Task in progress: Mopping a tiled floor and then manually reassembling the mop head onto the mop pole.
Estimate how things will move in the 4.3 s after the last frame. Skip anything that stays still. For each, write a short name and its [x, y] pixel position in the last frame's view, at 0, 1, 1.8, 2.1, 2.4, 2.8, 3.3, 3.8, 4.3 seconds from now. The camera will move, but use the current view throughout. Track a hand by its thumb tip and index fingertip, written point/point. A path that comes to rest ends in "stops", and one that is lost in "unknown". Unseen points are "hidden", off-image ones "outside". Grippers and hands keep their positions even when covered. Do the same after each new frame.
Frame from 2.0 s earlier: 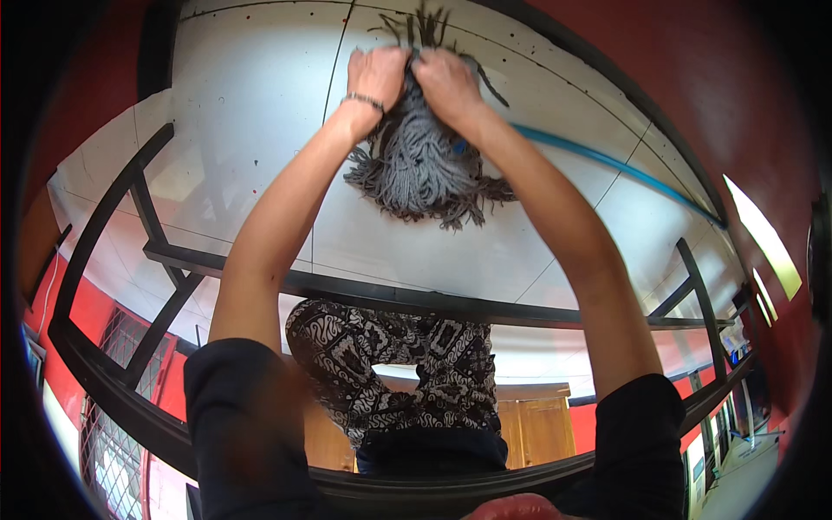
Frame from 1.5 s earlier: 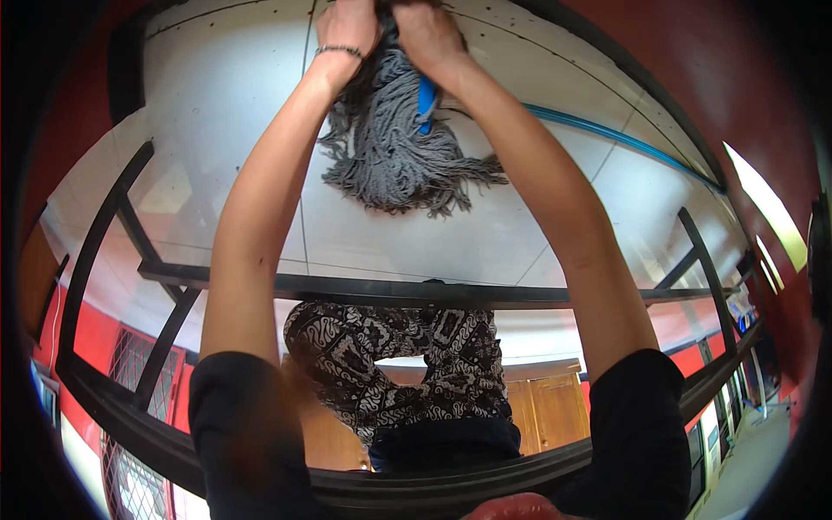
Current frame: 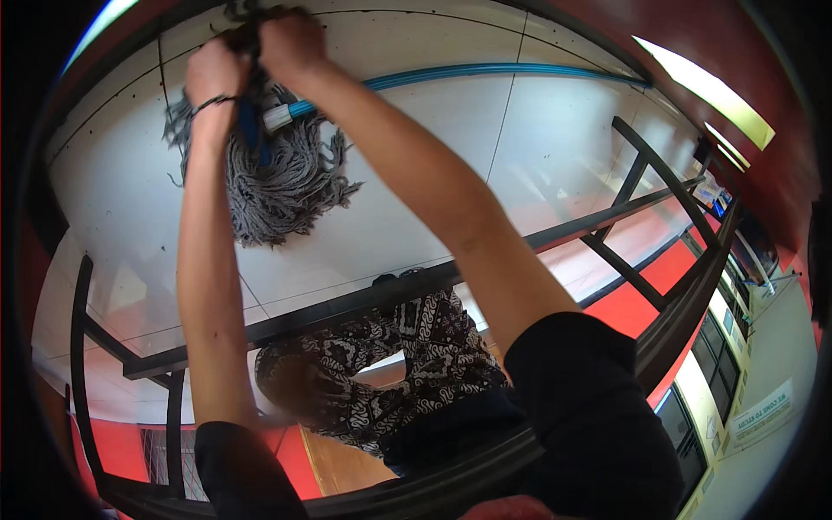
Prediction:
gray string mop with blue pole: [296, 112] [324, 204] [260, 246] [237, 229] [237, 235] [289, 272] stops
left hand: [244, 48]/[237, 41] [272, 195]/[268, 189] [201, 237]/[197, 231] [163, 224]/[157, 219] [187, 222]/[184, 215] [224, 243]/[223, 240] [244, 268]/[242, 260] [197, 229]/[196, 233] [197, 222]/[199, 225]
right hand: [261, 49]/[266, 44] [276, 165]/[272, 162] [300, 137]/[291, 121] [329, 101]/[326, 85] [317, 155]/[309, 147] [349, 209]/[347, 208] [333, 192]/[333, 189] stops

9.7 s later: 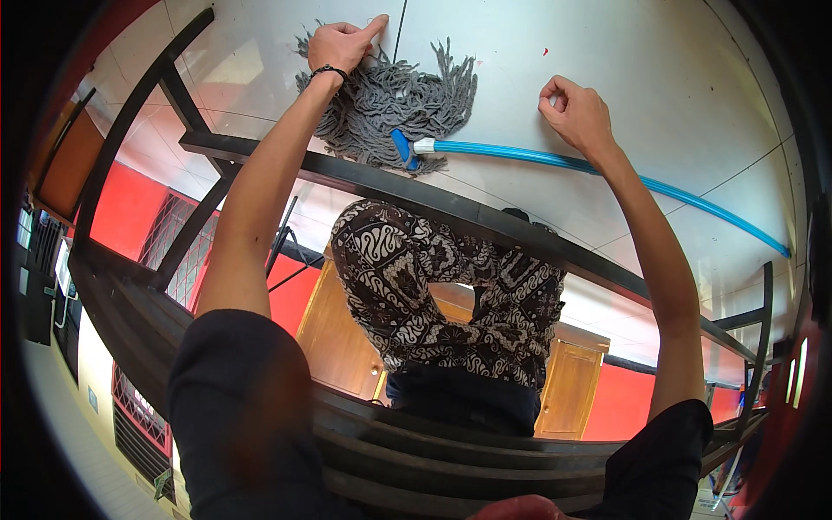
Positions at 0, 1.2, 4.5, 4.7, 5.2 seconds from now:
left hand: [381, 24]/[364, 45] [363, 22]/[361, 36] [367, 23]/[363, 34] stops

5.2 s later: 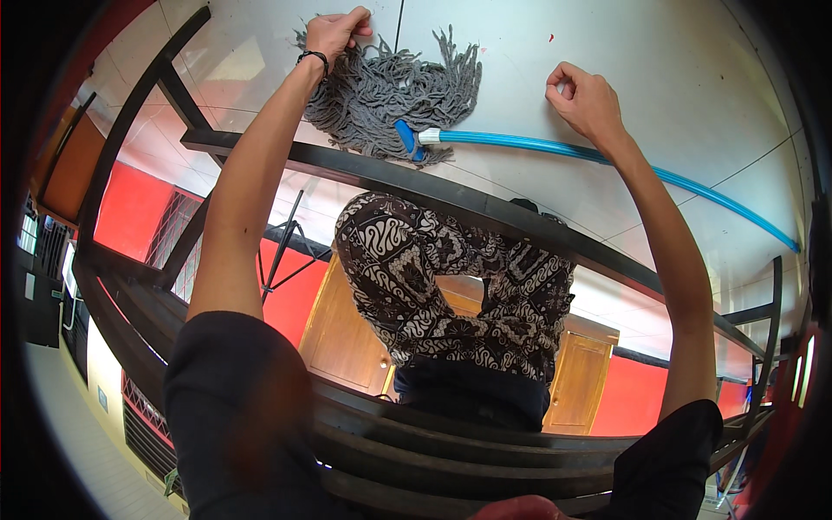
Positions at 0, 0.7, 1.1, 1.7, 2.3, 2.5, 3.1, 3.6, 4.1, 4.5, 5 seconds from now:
gray string mop with blue pole: [451, 136] [451, 136] [451, 136] [451, 136] [451, 136] [451, 136] [451, 136] [451, 136] [451, 136] [454, 136] [416, 103]
left hand: [372, 12]/[367, 23] [367, 16]/[362, 27] [368, 17]/[363, 27] [373, 16]/[367, 29] [367, 17]/[362, 28] [367, 19]/[363, 28] [370, 18]/[367, 27] [371, 17]/[371, 33] [372, 17]/[369, 34] [420, 98]/[413, 75] [492, 127]/[501, 106]
right hand: [555, 89]/[556, 87] [554, 89]/[556, 87] [554, 87]/[556, 87] [555, 89]/[555, 87] [555, 89]/[557, 87] [555, 90]/[556, 87] [543, 82]/[546, 78] [387, 8]/[405, 5] [381, 9]/[402, 5] [552, 152]/[546, 125] [613, 165]/[619, 137]

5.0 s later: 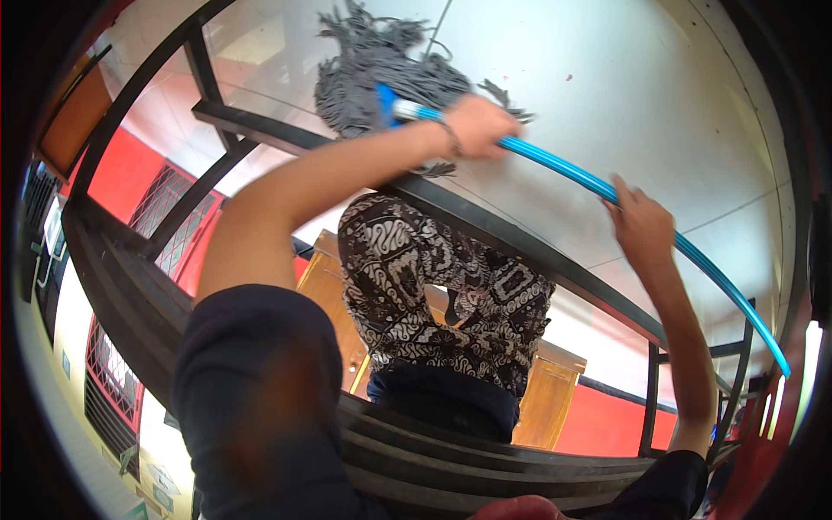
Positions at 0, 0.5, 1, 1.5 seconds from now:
gray string mop with blue pole: [430, 116] [368, 59] [358, 16] [480, 58]
left hand: [498, 150]/[510, 132] [433, 55]/[425, 49] [404, 26]/[389, 20] [567, 94]/[554, 93]
right hand: [605, 199]/[614, 175] [658, 188]/[665, 188] [624, 166]/[623, 166] [748, 318]/[764, 280]

